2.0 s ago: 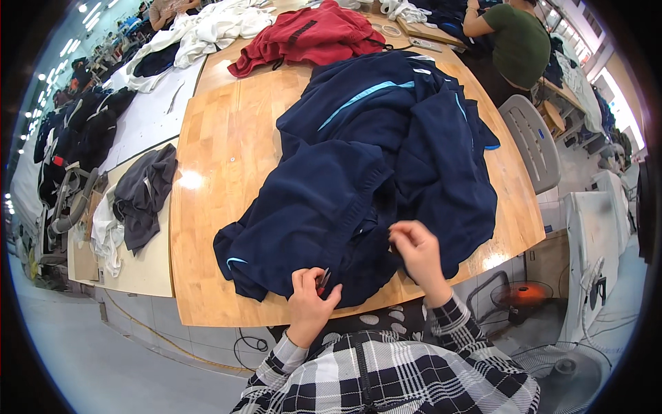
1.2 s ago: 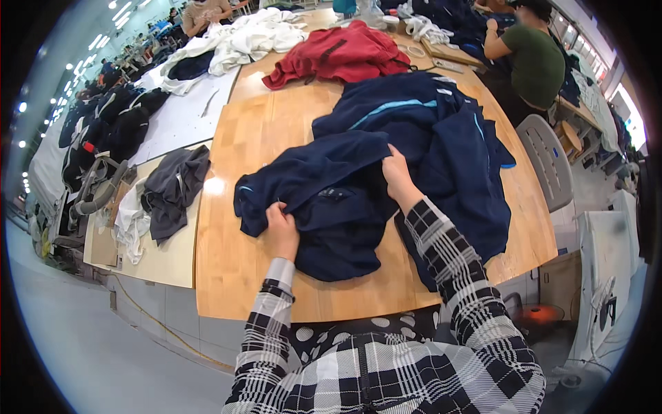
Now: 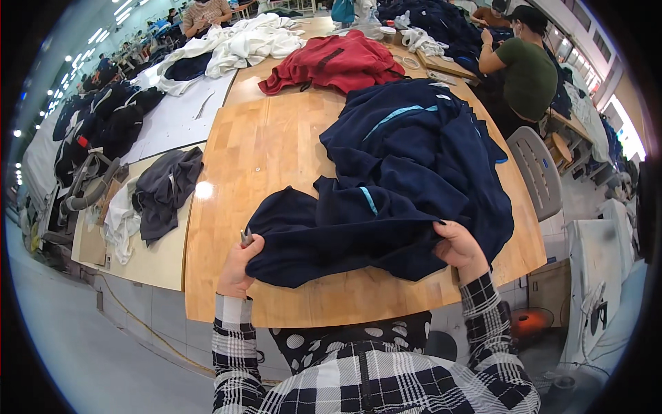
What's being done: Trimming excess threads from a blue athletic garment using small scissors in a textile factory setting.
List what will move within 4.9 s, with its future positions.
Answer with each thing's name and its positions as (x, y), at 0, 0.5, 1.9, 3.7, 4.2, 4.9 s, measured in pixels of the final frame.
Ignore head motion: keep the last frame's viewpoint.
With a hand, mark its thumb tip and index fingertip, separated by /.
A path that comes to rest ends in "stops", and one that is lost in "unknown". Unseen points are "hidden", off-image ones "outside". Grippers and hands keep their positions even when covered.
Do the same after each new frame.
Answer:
small thread snips: (246, 238) (290, 249) (355, 246) (343, 241) (341, 247) (301, 235)
left hand: (263, 241)/(267, 236) (301, 249)/(305, 254) (354, 253)/(348, 245) (342, 244)/(338, 228) (339, 254)/(340, 235) (312, 244)/(313, 235)
right hand: (433, 223)/(421, 220) (432, 222)/(427, 228) (366, 237)/(366, 239) (366, 245)/(366, 243) (376, 263)/(376, 261) (431, 250)/(420, 249)

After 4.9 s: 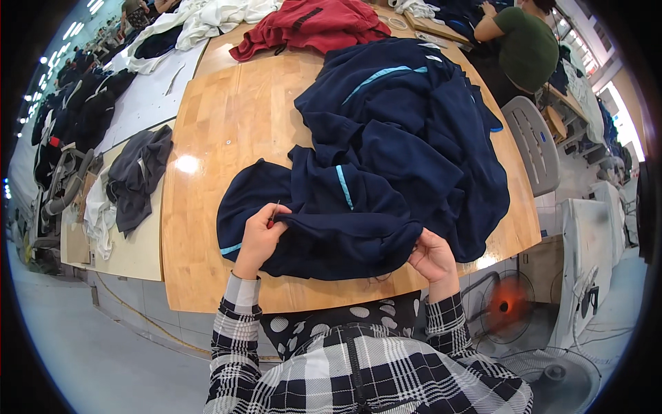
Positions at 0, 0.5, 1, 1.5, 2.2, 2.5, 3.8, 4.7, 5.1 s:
navy athletic garment with light blue stripes: (331, 217) (330, 214) (322, 214) (317, 210) (315, 210) (312, 207) (319, 213) stops
small thread snips: (274, 213) (319, 230) (314, 234) (325, 235) (338, 239) (323, 226) (342, 236) (317, 226) (331, 235)
left hand: (287, 223)/(288, 213) (312, 234)/(316, 215) (333, 237)/(330, 235) (335, 239)/(330, 232) (354, 245)/(345, 230) (341, 233)/(335, 225) (340, 243)/(333, 235) (328, 236)/(317, 218) (329, 243)/(331, 231)
right hand: (420, 226)/(407, 225) (403, 232)/(401, 230) (348, 246)/(350, 230) (350, 239)/(348, 231) (356, 228)/(356, 232) (357, 222)/(354, 227) unknown

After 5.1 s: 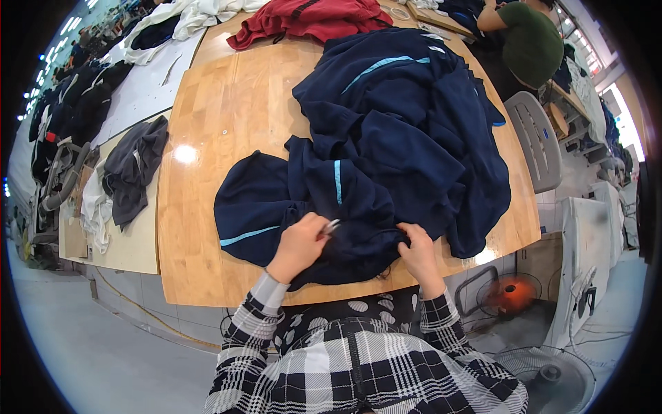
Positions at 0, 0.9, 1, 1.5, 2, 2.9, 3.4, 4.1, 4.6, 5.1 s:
navy athletic garment with light blue stripes: (321, 207) (318, 213) (318, 213) (310, 207) (311, 205) (307, 215) (301, 216) (303, 215) (302, 215) (312, 205)
small thread snips: (329, 228) (281, 198) (284, 194) (313, 226) (307, 221) (265, 232) (274, 256) (265, 252) (257, 220) (281, 195)
left hand: (327, 236)/(330, 224) (302, 198)/(302, 192) (303, 194)/(303, 187) (332, 230)/(328, 225) (321, 217)/(323, 217) (276, 241)/(275, 225) (284, 263)/(285, 242) (280, 252)/(282, 240) (276, 219)/(276, 211) (298, 181)/(293, 187)
right hand: (402, 240)/(401, 225) (378, 252)/(374, 226) (373, 252)/(357, 231) (359, 238)/(350, 207) (376, 243)/(380, 201) (318, 245)/(312, 230) (323, 227)/(312, 196) (361, 217)/(365, 210) (324, 256)/(323, 245) (337, 244)/(340, 217)

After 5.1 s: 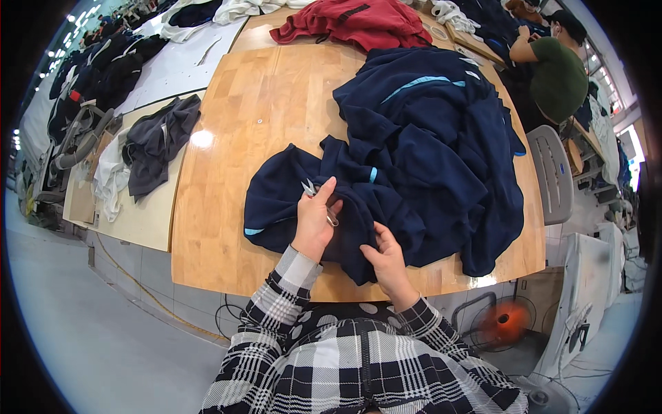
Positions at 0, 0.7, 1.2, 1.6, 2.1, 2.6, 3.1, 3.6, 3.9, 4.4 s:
small thread snips: (312, 191) (327, 211) (322, 219) (332, 218) (338, 217) (348, 217) (361, 216) (367, 218) (364, 216) (354, 216)
left hand: (332, 180)/(324, 185) (349, 218)/(337, 212) (345, 217)/(334, 218) (356, 220)/(342, 218) (360, 218)/(349, 215) (366, 218)/(357, 214) (363, 227)/(360, 205) (366, 229)/(361, 211) (366, 227)/(359, 211) (372, 225)/(356, 206)
right hand: (360, 246)/(365, 221) (368, 239)/(375, 218) (358, 232)/(357, 225) (362, 226)/(361, 222) (371, 222)/(372, 212) (382, 209)/(379, 209) (395, 205)/(388, 206) (391, 206)/(381, 203) (395, 206)/(387, 205) (373, 256)/(379, 250)

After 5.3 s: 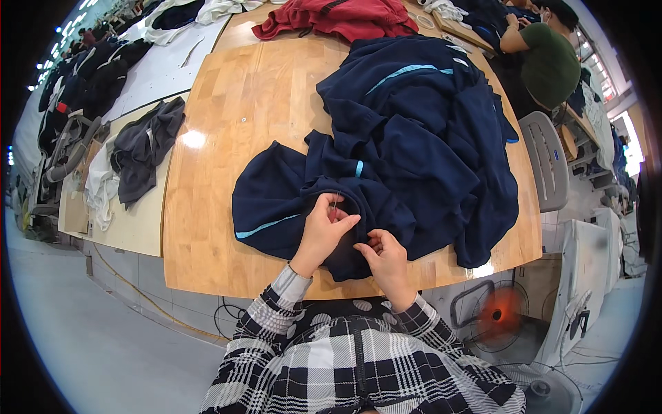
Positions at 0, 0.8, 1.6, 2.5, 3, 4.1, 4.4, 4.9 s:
small thread snips: (335, 209) (335, 209) (338, 209) (339, 235) (318, 227) (262, 225) (325, 252) (353, 230)
left hand: (356, 216)/(343, 200) (357, 216)/(344, 199) (359, 216)/(347, 199) (343, 243)/(333, 229) (337, 236)/(319, 212) (274, 222)/(265, 211) (330, 249)/(329, 235) (359, 240)/(353, 230)
right hand: (362, 241)/(369, 236) (373, 267)/(373, 268) (373, 243)/(373, 246) (363, 228)/(359, 228) (381, 242)/(377, 246) (384, 238)/(386, 233) (381, 248)/(383, 237) (367, 241)/(371, 231)

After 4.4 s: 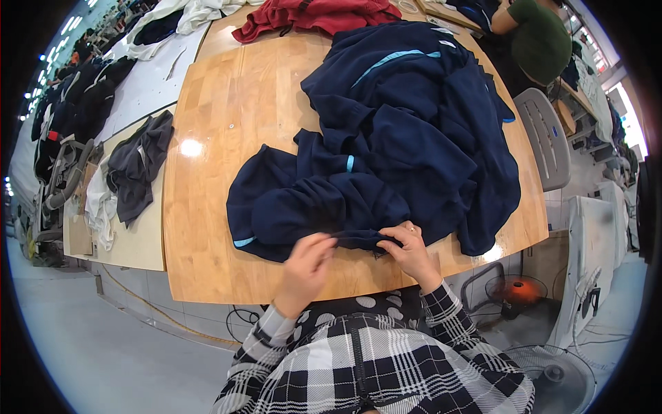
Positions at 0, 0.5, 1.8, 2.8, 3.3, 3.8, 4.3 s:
small thread snips: (322, 254) (350, 227) (345, 221) (353, 221) (340, 212) (341, 213) (351, 225)
left hand: (327, 250)/(324, 237) (357, 238)/(350, 228) (353, 233)/(347, 221) (354, 231)/(347, 213) (348, 225)/(341, 205) (348, 225)/(340, 209) (346, 236)/(344, 227)
right hand: (380, 244)/(381, 232) (364, 238)/(367, 228) (368, 219)/(369, 219) (370, 218)/(370, 220) (370, 227)/(371, 217) (370, 223)/(372, 220) (366, 225)/(369, 224)

